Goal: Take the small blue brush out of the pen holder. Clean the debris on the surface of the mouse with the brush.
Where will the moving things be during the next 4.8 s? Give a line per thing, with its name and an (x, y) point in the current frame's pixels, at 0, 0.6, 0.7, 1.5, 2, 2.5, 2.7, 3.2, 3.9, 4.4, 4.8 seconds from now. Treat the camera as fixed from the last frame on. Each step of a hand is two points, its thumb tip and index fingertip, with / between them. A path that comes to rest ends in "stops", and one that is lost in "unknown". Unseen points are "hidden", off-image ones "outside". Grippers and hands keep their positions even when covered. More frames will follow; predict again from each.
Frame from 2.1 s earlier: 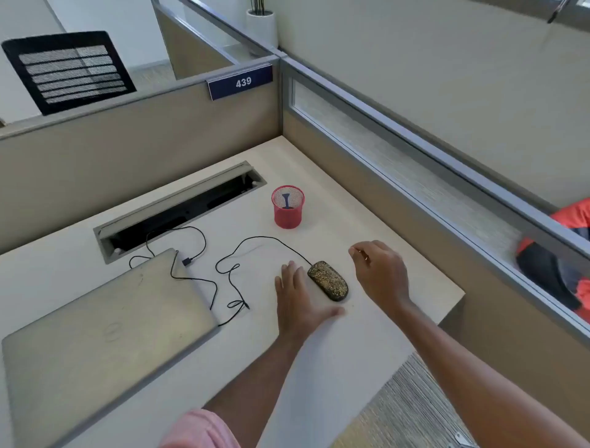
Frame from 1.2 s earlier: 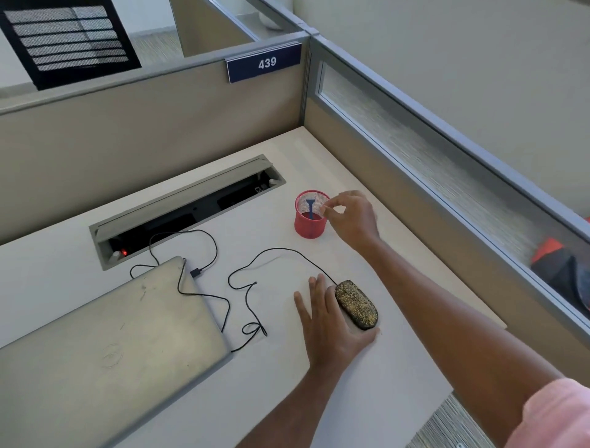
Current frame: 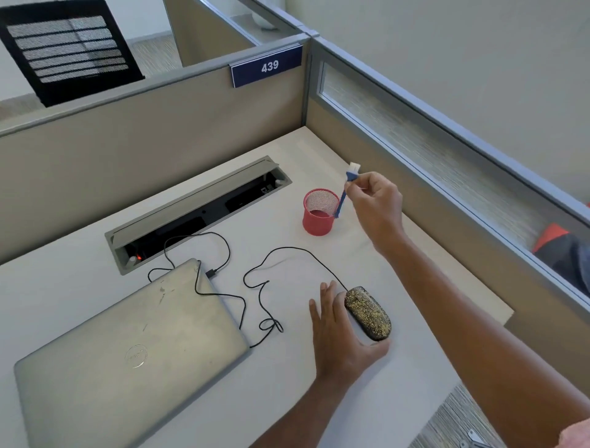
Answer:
small blue brush: (347, 189) (492, 394) outside outside outside outside outside outside outside outside outside
black wired mouse: (368, 313) (410, 410) (426, 444) outside outside outside outside outside outside outside outside
left hand: (390, 339)/(343, 297) outside/(384, 379) outside/(398, 404) outside outside outside outside outside outside outside outside
right hand: (353, 189)/(352, 191) (481, 400)/(478, 391) outside/(505, 434) outside outside outside outside outside outside outside outside

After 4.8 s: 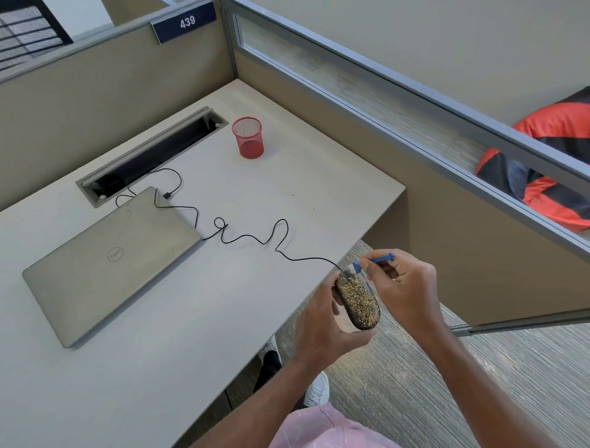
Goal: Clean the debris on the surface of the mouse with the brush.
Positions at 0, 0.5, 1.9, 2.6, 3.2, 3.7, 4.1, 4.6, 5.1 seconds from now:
small blue brush: (372, 262) (368, 263) (385, 267) (388, 273) (383, 271) (385, 269) (380, 266) (363, 300) (364, 300)
left hand: (375, 332)/(338, 274) (374, 335)/(337, 274) (362, 338)/(343, 269) (363, 334)/(345, 267) (360, 336)/(343, 268) (360, 337)/(343, 268) (366, 341)/(351, 271) (372, 341)/(360, 274) (371, 341)/(361, 277)
right hand: (366, 265)/(365, 262) (363, 266)/(361, 266) (378, 264)/(379, 264) (382, 272)/(383, 271) (377, 270)/(377, 268) (379, 268)/(379, 267) (376, 268)/(376, 264) (372, 304)/(362, 291) (375, 299)/(362, 292)

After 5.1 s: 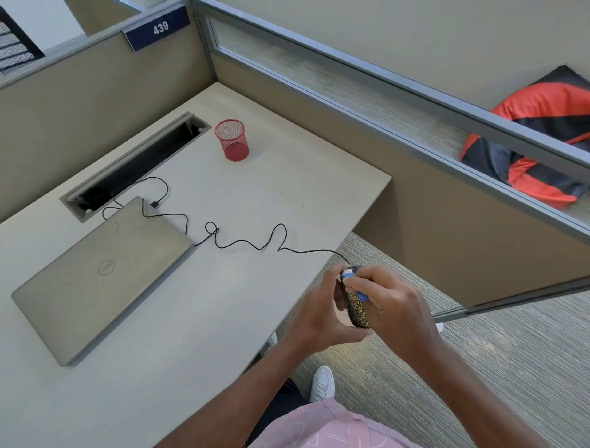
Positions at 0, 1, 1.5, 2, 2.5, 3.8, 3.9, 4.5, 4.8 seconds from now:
small blue brush: (357, 290) (365, 280) (366, 282) (367, 289) (370, 279) (376, 258) (380, 257) (384, 263) (388, 261)
left hand: (368, 330)/(352, 268) (376, 327)/(354, 265) (373, 327)/(353, 267) (372, 325)/(351, 265) (372, 324)/(348, 265) (372, 325)/(348, 265) (372, 326)/(347, 266) (373, 322)/(342, 263) (372, 322)/(341, 263)
right hand: (368, 288)/(355, 283) (374, 282)/(364, 271) (370, 283)/(362, 273) (373, 293)/(364, 283) (375, 284)/(366, 278) (369, 260)/(369, 259) (374, 258)/(374, 258) (378, 262)/(379, 264) (380, 258)/(382, 260)

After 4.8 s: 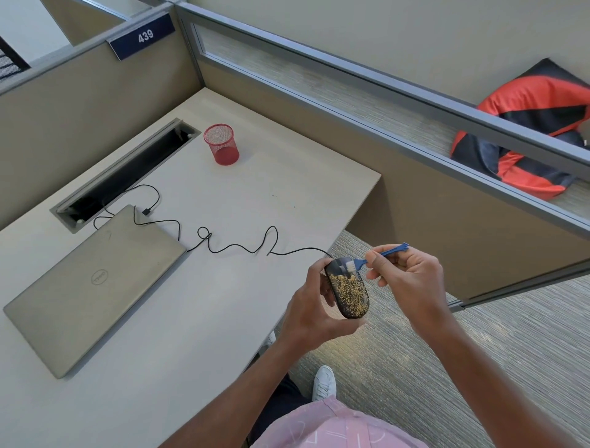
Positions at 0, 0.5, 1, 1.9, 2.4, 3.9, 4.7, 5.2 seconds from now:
small blue brush: (377, 257) (376, 266) (356, 282) (361, 283) (362, 277) (350, 287) (352, 279) (361, 283)
right hand: (369, 255)/(371, 257) (369, 264)/(370, 265) (364, 283)/(352, 279) (361, 284)/(356, 280) (360, 279)/(355, 278) (354, 283)/(342, 282) (360, 276)/(346, 271) (363, 285)/(354, 282)

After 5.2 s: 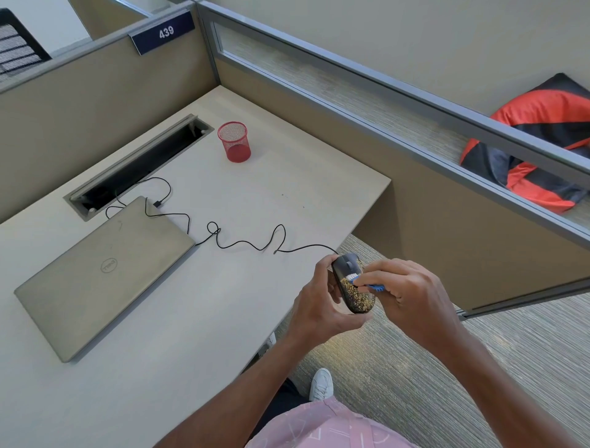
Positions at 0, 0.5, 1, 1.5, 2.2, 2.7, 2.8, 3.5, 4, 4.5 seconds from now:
small blue brush: (369, 285) (365, 282) (381, 253) (383, 258) (393, 255) (391, 256) (396, 258) (400, 262) (390, 261) (399, 259)
right hand: (371, 287)/(362, 283) (368, 283)/(358, 279) (374, 253)/(375, 251) (375, 255)/(377, 258) (389, 252)/(389, 255) (388, 253)/(388, 257) (392, 254)/(392, 258) (395, 258)/(395, 263) (385, 257)/(386, 262) (393, 256)/(392, 261)

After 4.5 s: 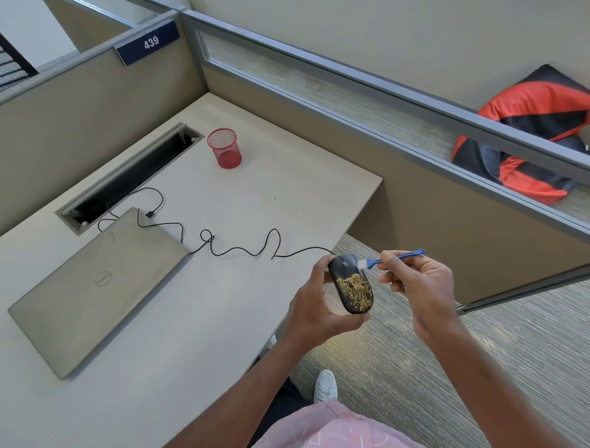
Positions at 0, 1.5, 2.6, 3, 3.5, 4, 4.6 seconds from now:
small blue brush: (392, 259) (380, 260) (373, 266) (370, 271) (367, 270) (359, 266) (362, 266)
left hand: (370, 315)/(336, 258) (368, 313)/(334, 258) (366, 314)/(331, 259) (363, 314)/(329, 260) (362, 311)/(329, 258) (363, 307)/(329, 255) (365, 304)/(332, 253)
right hand: (385, 255)/(385, 261) (373, 258)/(374, 261) (367, 268)/(367, 268) (365, 273)/(365, 271) (364, 275)/(362, 273) (361, 272)/(356, 269) (365, 270)/(358, 267)

